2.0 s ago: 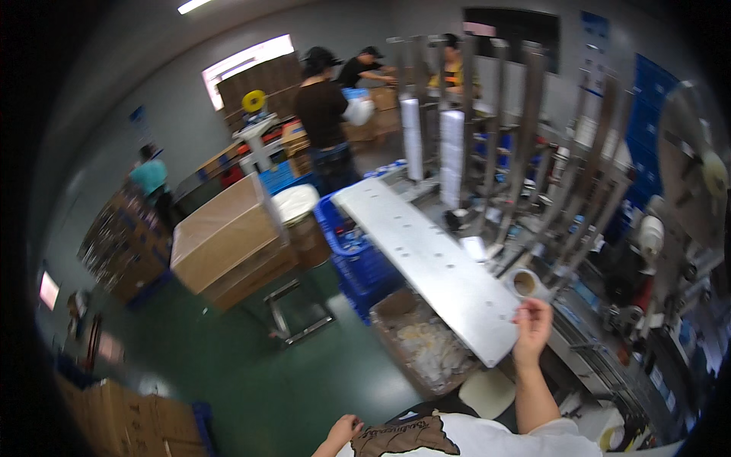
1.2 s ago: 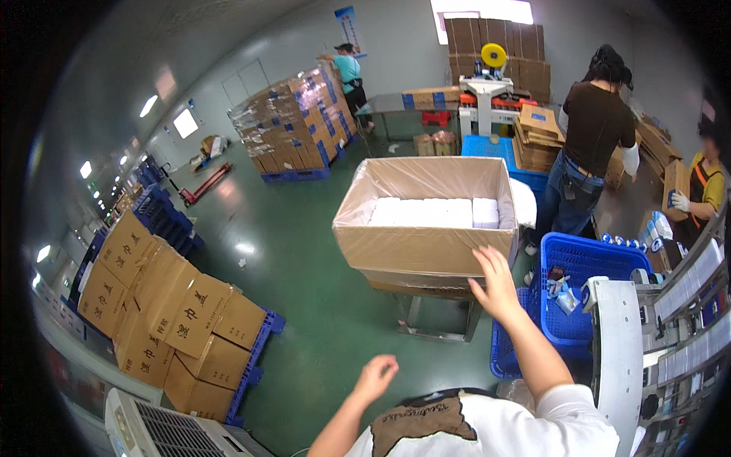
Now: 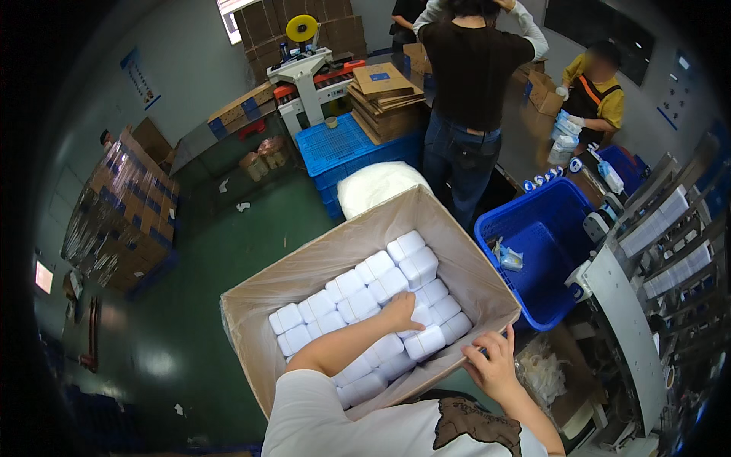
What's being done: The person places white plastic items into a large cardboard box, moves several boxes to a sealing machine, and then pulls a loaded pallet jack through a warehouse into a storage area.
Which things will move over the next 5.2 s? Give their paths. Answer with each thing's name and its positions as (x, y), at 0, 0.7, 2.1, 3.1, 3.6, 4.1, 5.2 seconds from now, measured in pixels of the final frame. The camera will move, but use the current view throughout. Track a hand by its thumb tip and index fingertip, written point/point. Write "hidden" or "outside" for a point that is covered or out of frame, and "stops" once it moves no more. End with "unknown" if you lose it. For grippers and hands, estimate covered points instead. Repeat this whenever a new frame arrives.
stack of white plastic lids: (425, 342) (430, 315) (644, 304) hidden (715, 240) (718, 245) (718, 245)
stack of white plastic lids: hidden hidden (442, 243) (626, 312) (619, 283) (624, 310) (634, 282)
left hand: (419, 329)/(411, 299) (424, 328)/(422, 289) (454, 284)/(430, 213) (631, 315)/(624, 299) (622, 281)/(617, 274) (625, 300)/(612, 298) (616, 305)/(616, 300)
right hand: (468, 364)/(465, 352) (476, 367)/(480, 341) (625, 307)/(647, 277) unknown

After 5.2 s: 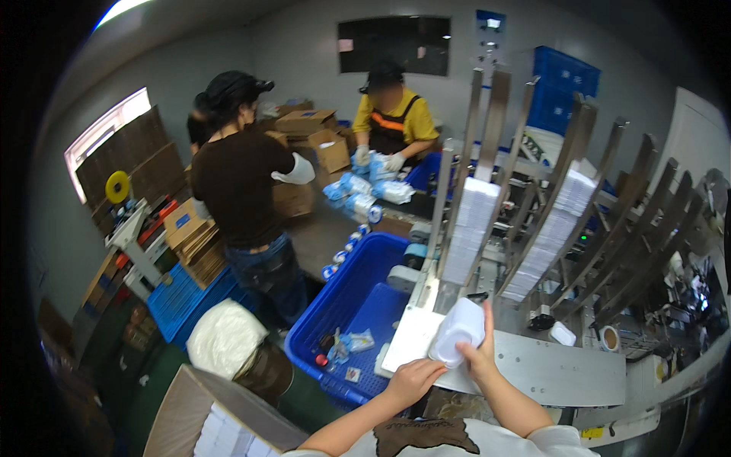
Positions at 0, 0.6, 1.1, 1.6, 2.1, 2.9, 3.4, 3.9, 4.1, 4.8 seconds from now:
stack of white plastic lids: (458, 331) (492, 53) (466, 158) hidden hidden hidden hidden hidden hidden hidden
stack of white plastic lids: hidden hidden hidden (237, 428) (272, 426) (296, 436) (430, 366) (435, 304) (443, 296) (476, 96)
stack of white plastic lids: hidden hidden hidden hidden (238, 440) (239, 438) (255, 437) (406, 385) (431, 378) (386, 377)
left hand: (443, 372)/(439, 367) (406, 392)/(401, 390) (432, 421)/(430, 416) (223, 412)/(223, 410) (284, 439)/(257, 415) (231, 438)/(226, 431) (264, 451)/(230, 421) (408, 430)/(411, 346) (442, 413)/(434, 345) (386, 383)/(377, 358)
right hand: (459, 344)/(484, 301) (503, 74)/(474, 24) (478, 181)/(451, 136) (437, 327)/(423, 304) (356, 420)/(332, 402) (302, 426)/(279, 418) (433, 382)/(437, 330) (432, 343)/(459, 263) (436, 333)/(460, 260) (488, 113)/(451, 64)

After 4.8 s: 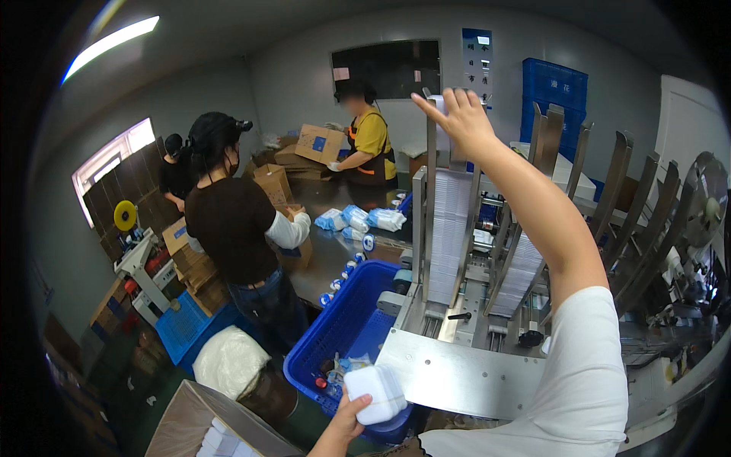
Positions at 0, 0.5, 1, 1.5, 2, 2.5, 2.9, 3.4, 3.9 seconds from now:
stack of white plastic lids: (443, 123) (457, 151) (457, 151) (457, 151) (457, 151) hidden hidden hidden hidden
stack of white plastic lids: (375, 394) (421, 371) (445, 369) (521, 242) (552, 172) hidden hidden hidden hidden
stack of white plastic lids: (233, 418) (233, 418) (233, 418) (233, 418) (233, 418) (233, 418) (233, 418) (241, 426) outside
left hand: (369, 398)/(364, 376) (411, 370)/(397, 377) (424, 390)/(426, 394) (444, 390)/(441, 389) (420, 448)/(417, 445) (434, 438)/(421, 437) (216, 415)/(216, 416) (271, 446)/(249, 421) outside
right hand: (459, 138)/(415, 96) (437, 356)/(434, 347) (440, 389)/(447, 339) (510, 271)/(563, 202) (548, 190)/(524, 123) (551, 206)/(553, 172) (459, 305)/(449, 278) (373, 397)/(353, 383) outside/(238, 423)

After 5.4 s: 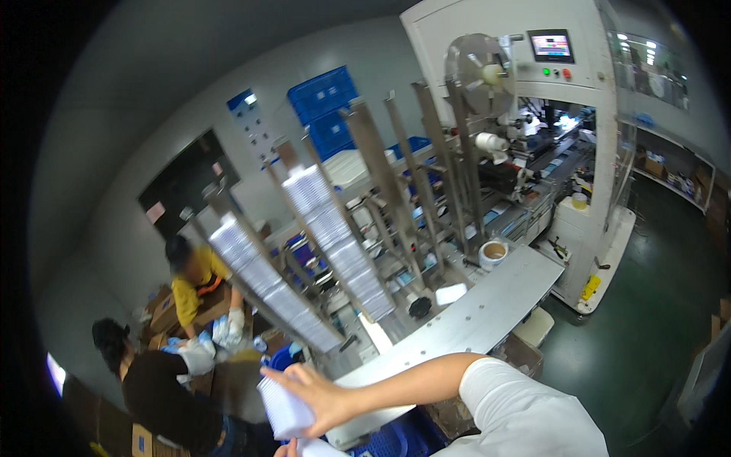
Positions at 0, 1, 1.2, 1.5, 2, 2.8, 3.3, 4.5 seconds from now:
stack of white plastic lids: (286, 407) (180, 184) (195, 190) (210, 214) stops
stack of white plastic lids: (320, 449) outside outside outside outside (397, 363) (341, 284) (286, 159)
left hand: outside/(296, 444) outside outside outside outside/(328, 454) (397, 396)/(393, 402) (415, 407)/(412, 408) (422, 427)/(420, 430)
right hand: (300, 435)/(266, 368) (197, 199)/(159, 166) (212, 194)/(166, 181) (231, 229)/(190, 197) (232, 300)/(220, 276) (416, 380)/(380, 347) (339, 277)/(340, 261) (299, 191)/(291, 170)

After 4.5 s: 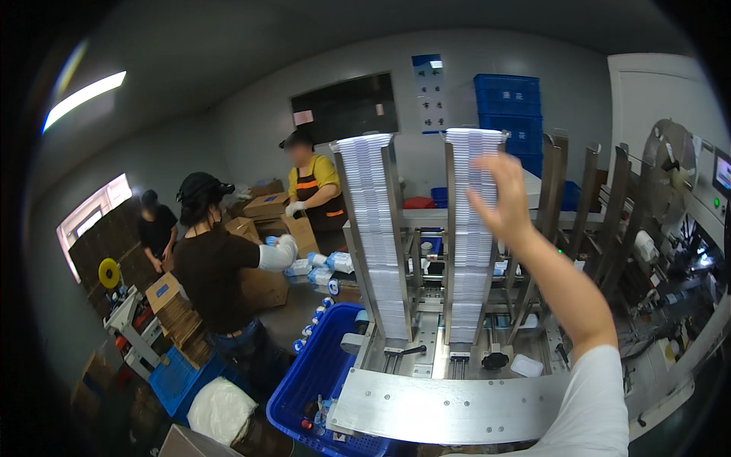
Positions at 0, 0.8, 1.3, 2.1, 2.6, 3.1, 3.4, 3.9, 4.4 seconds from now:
left hand: (405, 455)/(401, 456) outside unknown
right hand: (472, 193)/(475, 168) outside unknown

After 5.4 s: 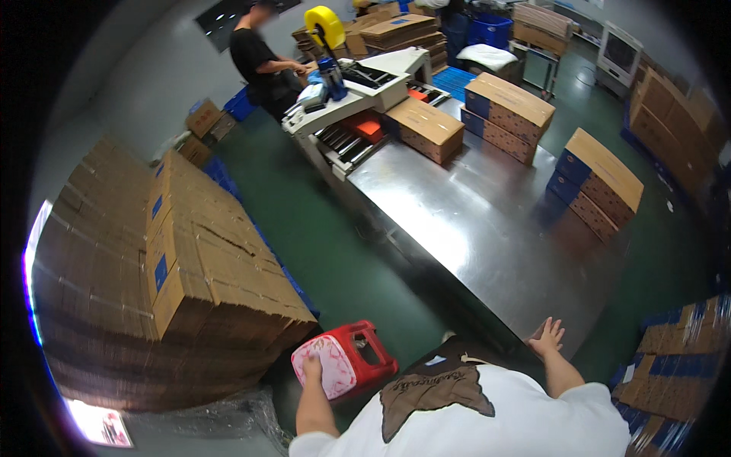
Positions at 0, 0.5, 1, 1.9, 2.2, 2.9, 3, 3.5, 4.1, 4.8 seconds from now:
red plastic stool: (342, 360) (371, 312) hidden hidden hidden hidden hidden hidden hidden hidden
brown and blue cardboard box: (424, 129) (424, 129) (479, 160) (501, 233) (556, 211) (618, 156) (616, 155) (607, 150) stops
brown and blue cardboard box: hidden (420, 121) (420, 121) (420, 121) (420, 121) (420, 121) (420, 121) (462, 156) (465, 223) (515, 78)
left hand: (317, 354)/(316, 356) (425, 268)/(423, 253) (465, 152)/(466, 135) (446, 202)/(454, 214) (499, 176)/(498, 186) (583, 128)/(586, 139) (582, 128)/(585, 140) (473, 138)/(468, 128) (427, 188)/(427, 190) (477, 61)/(482, 65)
right hand: (528, 344)/(552, 318) (521, 346)/(548, 327) (489, 327)/(514, 321) (548, 251)/(537, 253) (596, 244)/(578, 242) (652, 205)/(644, 201) (653, 204)/(643, 201) (565, 241)/(559, 247) (524, 249)/(515, 250) (563, 111)/(560, 115)

